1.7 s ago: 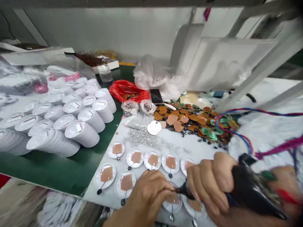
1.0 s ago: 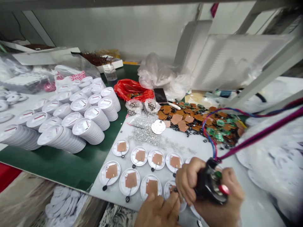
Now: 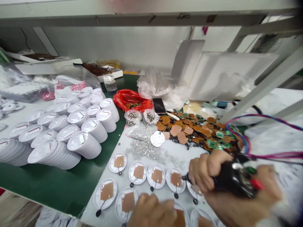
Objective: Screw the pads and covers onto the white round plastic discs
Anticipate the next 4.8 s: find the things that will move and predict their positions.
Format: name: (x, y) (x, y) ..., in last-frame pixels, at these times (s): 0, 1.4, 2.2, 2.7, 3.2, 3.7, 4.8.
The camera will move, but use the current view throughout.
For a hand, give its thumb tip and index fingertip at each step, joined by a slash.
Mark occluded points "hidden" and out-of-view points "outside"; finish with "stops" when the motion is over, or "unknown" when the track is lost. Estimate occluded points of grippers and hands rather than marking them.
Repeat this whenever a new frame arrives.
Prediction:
black electric screwdriver: (225, 178) (261, 187) outside outside outside (241, 163) outside
left hand: (168, 206)/(171, 199) (186, 189)/(185, 197) outside outside unknown
right hand: (267, 162)/(217, 176) outside/(260, 192) outside (272, 217)/outside outside/(283, 220) (269, 153)/(231, 161) unknown

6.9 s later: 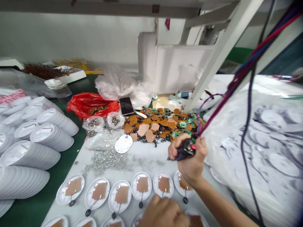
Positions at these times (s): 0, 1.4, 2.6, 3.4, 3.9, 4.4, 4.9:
black electric screwdriver: (186, 149) (257, 174) (251, 177) (242, 173) (223, 169) (229, 170) (204, 154)
left hand: (180, 209)/(178, 215) (185, 181)/(188, 189) (189, 186)/(188, 188) (188, 192)/(187, 188) (189, 195)/(186, 186) (186, 192)/(185, 186) (166, 172)/(169, 172)
right hand: (204, 135)/(181, 147) outside/(248, 176) (300, 159)/(242, 179) (276, 158)/(230, 174) (239, 154)/(210, 170) (260, 156)/(213, 169) (228, 140)/(193, 155)

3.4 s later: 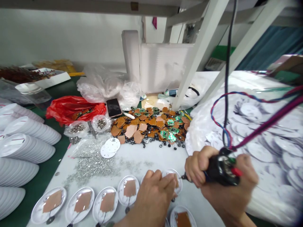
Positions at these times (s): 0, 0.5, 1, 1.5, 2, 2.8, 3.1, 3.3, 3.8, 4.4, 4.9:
black electric screwdriver: (217, 169) (202, 165) (204, 167) (182, 153) (201, 158) (205, 174) (197, 181) (211, 180) (168, 154) (187, 157) (203, 163)
left hand: (177, 190)/(176, 186) (178, 193)/(175, 184) (175, 191)/(174, 184) (155, 173)/(157, 172) (164, 174)/(163, 176) (177, 195)/(176, 191) (175, 194)/(174, 197) (174, 194)/(173, 194) (155, 183)/(156, 189) (162, 173)/(158, 174) (168, 178)/(167, 180)
right hand: (245, 150)/(206, 171) (215, 149)/(190, 167) (230, 150)/(191, 168) (203, 137)/(173, 154) (232, 134)/(197, 159) (222, 158)/(194, 179) (208, 165)/(188, 186) (237, 162)/(197, 182) (183, 139)/(162, 156) (214, 137)/(180, 160) (228, 141)/(195, 164)

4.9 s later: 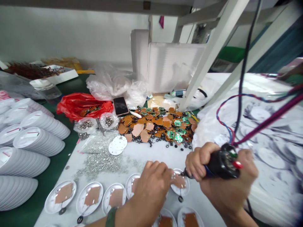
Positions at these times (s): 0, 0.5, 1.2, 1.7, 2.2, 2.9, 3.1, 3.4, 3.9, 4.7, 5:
black electric screwdriver: (217, 164) (202, 164) (191, 170) (169, 155) (184, 156) (189, 166) (183, 167) (180, 170) (181, 158) (169, 157) (181, 162)
left hand: (175, 178)/(174, 180) (181, 191)/(179, 189) (181, 196)/(177, 193) (174, 198)/(169, 198) (160, 173)/(158, 174) (161, 186)/(161, 188) (159, 188)/(160, 188) (160, 188)/(160, 186) (159, 189)/(160, 188) (153, 174)/(155, 169) (158, 175)/(156, 179)
right hand: (244, 144)/(208, 165) (218, 146)/(193, 164) (205, 159)/(182, 174) (185, 140)/(163, 158) (213, 135)/(180, 159) (207, 145)/(180, 171) (196, 148)/(172, 170) (190, 153)/(169, 174) (201, 142)/(172, 164) (182, 140)/(160, 159) (204, 139)/(175, 164)

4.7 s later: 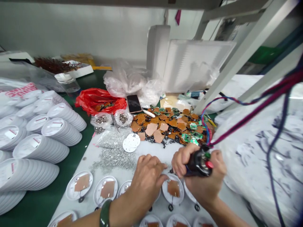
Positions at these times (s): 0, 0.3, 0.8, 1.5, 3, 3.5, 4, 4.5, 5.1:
black electric screwdriver: (197, 163) (217, 172) (227, 185) (231, 192) (252, 202) (214, 190) (210, 192) (193, 162) (204, 161)
left hand: (166, 176)/(168, 171) (173, 178)/(170, 182) (176, 191)/(177, 196) (183, 197)/(178, 196) (187, 199)/(183, 201) (178, 199)/(174, 201) (176, 200)/(172, 201) (177, 200)/(174, 198) (167, 174)/(165, 175)
right hand: (215, 147)/(186, 164) (250, 150)/(210, 173) (251, 162)/(215, 188) (262, 176)/(219, 200) (302, 184)/(242, 205) (232, 174)/(200, 192) (226, 176)/(196, 196) (213, 148)/(184, 163) (236, 141)/(199, 163)

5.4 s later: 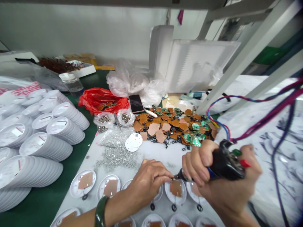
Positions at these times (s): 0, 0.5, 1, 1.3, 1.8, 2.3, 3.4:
black electric screwdriver: (219, 165) (202, 167) (196, 167) (204, 165) (186, 156) (189, 159) (194, 171)
left hand: (170, 178)/(173, 181) (179, 202)/(177, 196) (178, 200)/(177, 195) (178, 200)/(178, 195) (156, 170)/(157, 173) (159, 169)/(162, 169) (159, 186)/(159, 190)
right hand: (249, 141)/(213, 167) (217, 149)/(190, 169) (208, 153)/(186, 173) (227, 149)/(193, 168) (204, 142)/(177, 159) (206, 142)/(179, 161) (225, 142)/(190, 174)

